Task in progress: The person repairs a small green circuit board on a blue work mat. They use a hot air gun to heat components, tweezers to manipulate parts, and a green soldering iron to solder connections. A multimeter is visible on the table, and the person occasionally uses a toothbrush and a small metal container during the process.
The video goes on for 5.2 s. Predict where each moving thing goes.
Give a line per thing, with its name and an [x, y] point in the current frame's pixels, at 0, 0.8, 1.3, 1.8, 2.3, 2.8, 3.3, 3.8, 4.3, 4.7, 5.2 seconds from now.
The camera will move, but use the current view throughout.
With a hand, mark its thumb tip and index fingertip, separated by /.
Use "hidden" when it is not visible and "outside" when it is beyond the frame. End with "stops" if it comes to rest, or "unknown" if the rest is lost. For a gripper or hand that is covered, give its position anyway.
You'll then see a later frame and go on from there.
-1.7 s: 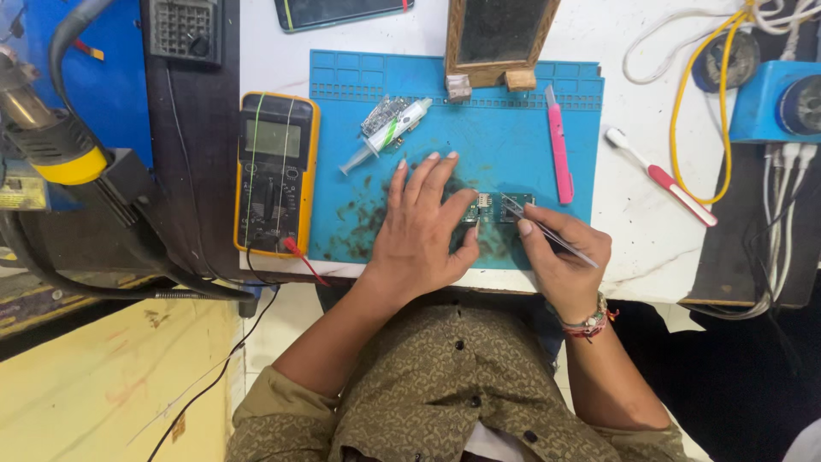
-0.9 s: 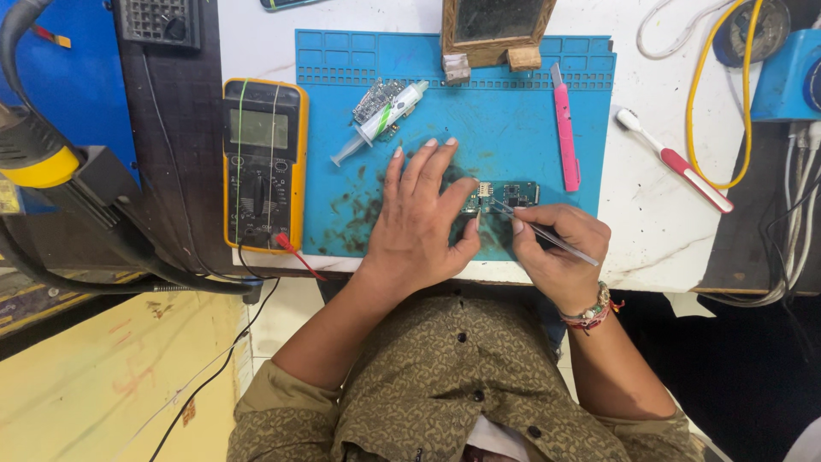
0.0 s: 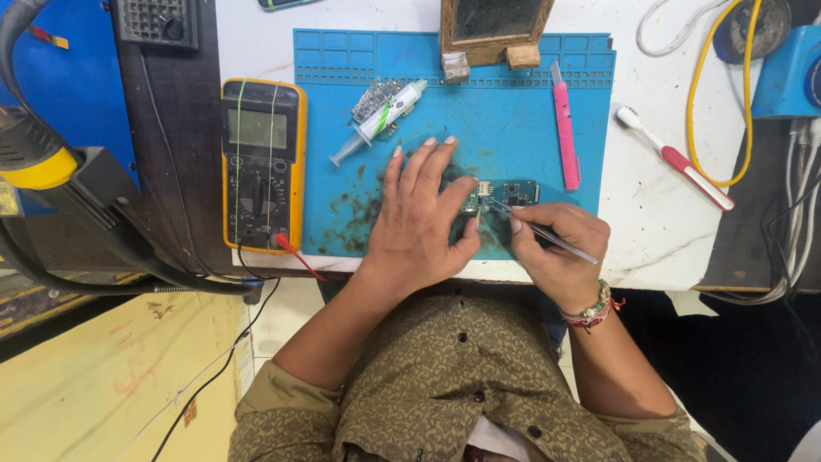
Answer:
metal tweezers: [544, 232] [555, 227] [549, 231] [547, 257] [545, 285] [542, 317] [726, 239] [751, 232] [719, 212] outside [572, 213]
smartphone: [287, 3] [287, 3] outside outside outside outside [314, 1] stops
small round metal flux tin: [815, 82] [815, 82] [815, 82] [815, 82] [815, 82] [815, 82] [815, 82] [815, 82] [815, 82] outside [515, 223]
left hand: [474, 224]/[470, 182] [398, 133]/[384, 83] [310, 19]/outside [309, 19]/outside [295, 28]/outside [285, 17]/outside [368, 251]/[355, 238] [415, 395]/[399, 376] [437, 303]/[405, 306] [472, 255]/[458, 255] [514, 259]/[500, 186]
right hand: [518, 218]/[520, 210] [530, 212]/[532, 205] [526, 218]/[528, 209] [747, 261]/[739, 235] [728, 311]/[734, 293] [527, 339]/[531, 326] [778, 266]/[709, 209] [803, 236]/[767, 200] [779, 189]/[768, 163] [812, 100]/outside [482, 247]/[582, 166]

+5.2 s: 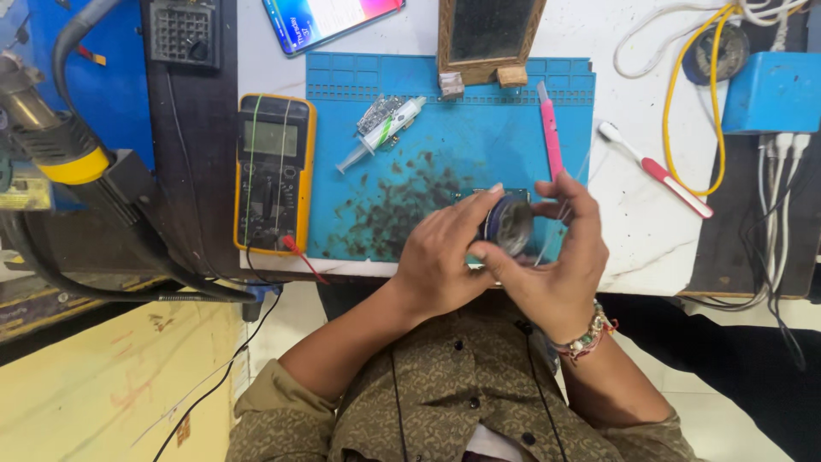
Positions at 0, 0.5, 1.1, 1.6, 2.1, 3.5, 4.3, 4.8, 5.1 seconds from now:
metal tweezers: [561, 216] [582, 258] [557, 258] [555, 256] [549, 261] [554, 238] [555, 272] [418, 240] [472, 233]
hot air gun with yellow collar: [76, 167] [76, 167] [76, 167] [76, 167] [76, 167] [76, 167] [55, 145] [453, 247] [461, 233]
small round metal flux tin: [509, 226] [472, 232] [478, 242] [483, 248] [482, 247] [606, 127] stops
left hand: [509, 260]/[494, 190] [491, 273]/[466, 194] [496, 284]/[470, 201] [499, 288]/[474, 211] [499, 282]/[472, 213] [328, 245]/[308, 226] [148, 267]/[150, 260] [382, 339]/[361, 318] [422, 347]/[392, 278]
right hand: [479, 249]/[569, 172] [578, 265]/[577, 224] [537, 253]/[541, 235] [540, 254]/[542, 240] [530, 253]/[534, 238] [555, 242]/[555, 217] [527, 290]/[540, 272] [424, 264]/[410, 255] [422, 266]/[416, 247]

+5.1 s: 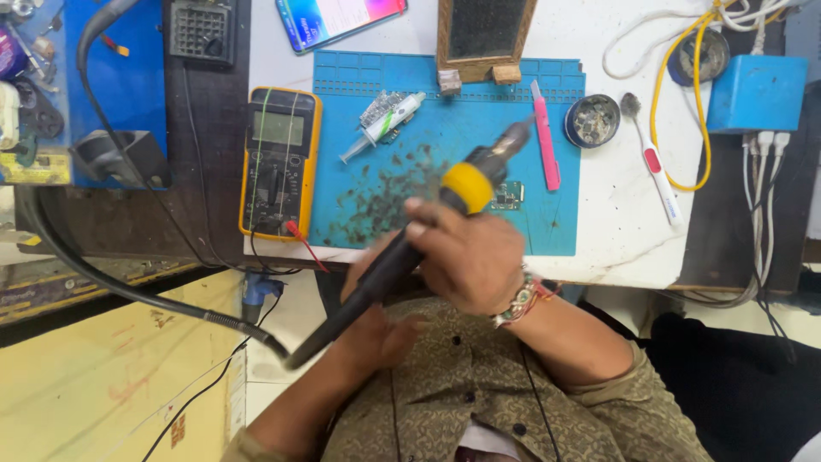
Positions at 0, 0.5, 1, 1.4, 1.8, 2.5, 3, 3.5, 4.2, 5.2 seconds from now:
metal tweezers: [467, 217] [547, 208] [544, 184] [528, 171] [560, 215] [544, 232] [535, 233] [545, 233] [544, 233] [538, 232]
small green circuit board: [503, 195] [491, 192] [499, 190] [484, 191] stops
hot air gun with yellow collar: [454, 200] [333, 148] [405, 141] [409, 142] [457, 136] [457, 133] [455, 137] stops
left hand: [419, 326]/[390, 259] [261, 217]/[260, 181] [356, 117]/[356, 135] [375, 105]/[370, 131] [487, 88]/[463, 120] [491, 87]/[464, 117] [491, 100]/[466, 124] [496, 99]/[471, 125] [495, 101]/[471, 127] [505, 108]/[475, 131]
right hand: [419, 248]/[413, 226] [511, 215]/[532, 196] [525, 182]/[528, 164] [519, 179]/[512, 163] [554, 209]/[551, 186] [529, 226]/[530, 212] [518, 227]/[520, 215] [528, 226]/[531, 214] [528, 224]/[531, 216] [520, 223]/[521, 214]

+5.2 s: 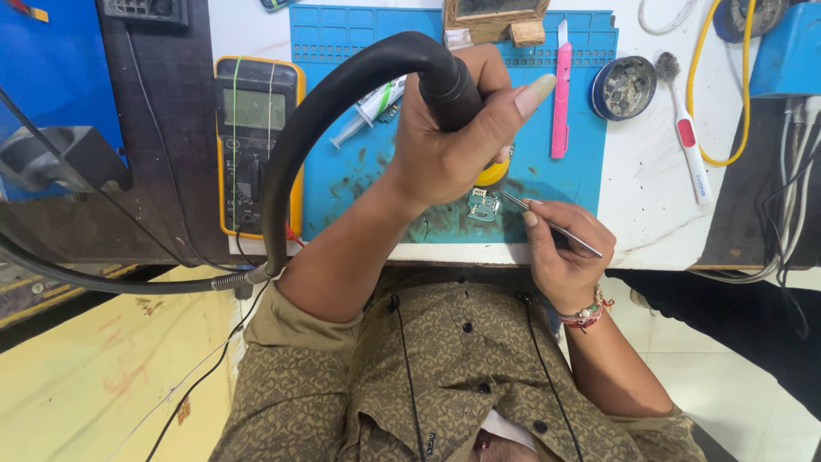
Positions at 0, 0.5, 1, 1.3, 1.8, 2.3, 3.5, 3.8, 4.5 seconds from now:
metal tweezers: [552, 225] [550, 226] [552, 225] [560, 230] [561, 220] [546, 208] [548, 204] [543, 210] [540, 205]
small green circuit board: [489, 189] [489, 189] [489, 189] [489, 189] [489, 189] [493, 186] [490, 163] stops
left hand: [533, 101]/[493, 127] [534, 100]/[496, 129] [535, 97]/[496, 128] [532, 98]/[493, 128] [525, 86]/[484, 119] [532, 97]/[488, 130] [511, 84]/[472, 118] stops
right hand: [532, 213]/[534, 204] [529, 214]/[531, 204] [533, 215]/[535, 205] [543, 216]/[542, 210] [546, 212]/[557, 198] [508, 220]/[530, 195] [534, 196]/[538, 183] [529, 197]/[539, 191] [526, 195]/[536, 190]

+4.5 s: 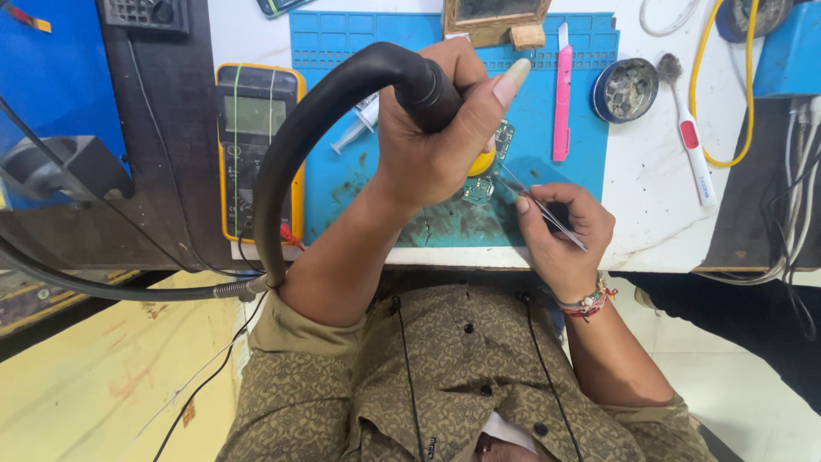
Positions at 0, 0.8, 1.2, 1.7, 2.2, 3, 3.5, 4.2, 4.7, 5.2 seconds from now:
metal tweezers: [540, 208] [558, 207] [607, 231] [575, 208] [568, 203] [558, 203] [547, 212] [546, 209] [656, 233] [572, 199]
right hand: [526, 199]/[536, 193] [555, 200]/[554, 184] [591, 226]/[643, 189] [580, 208]/[581, 184] [564, 196]/[561, 178] [544, 192]/[554, 177] [531, 199]/[540, 191] [528, 196]/[539, 187] [655, 196]/[662, 177] [557, 195]/[563, 179]

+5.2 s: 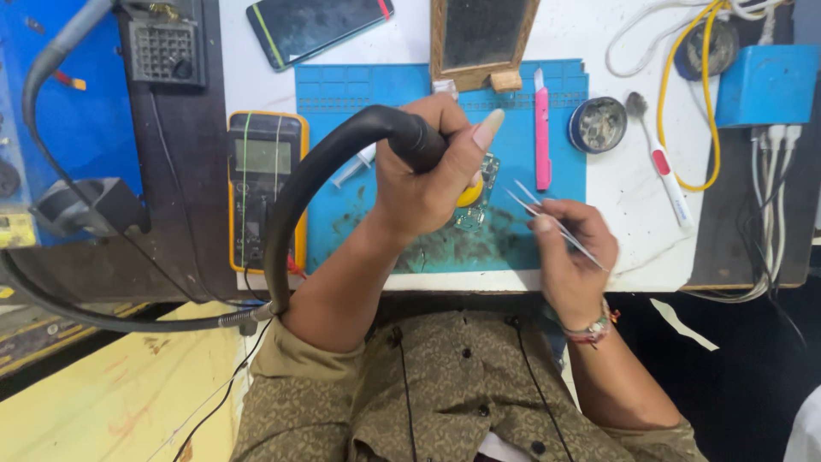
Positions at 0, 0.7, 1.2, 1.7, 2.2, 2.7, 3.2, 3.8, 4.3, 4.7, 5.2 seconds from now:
metal tweezers: [557, 226] [603, 224] [537, 231] stops
right hand: [543, 222]/[548, 207] [640, 213]/[620, 202] [524, 223]/[534, 213] [519, 224]/[529, 219] stops

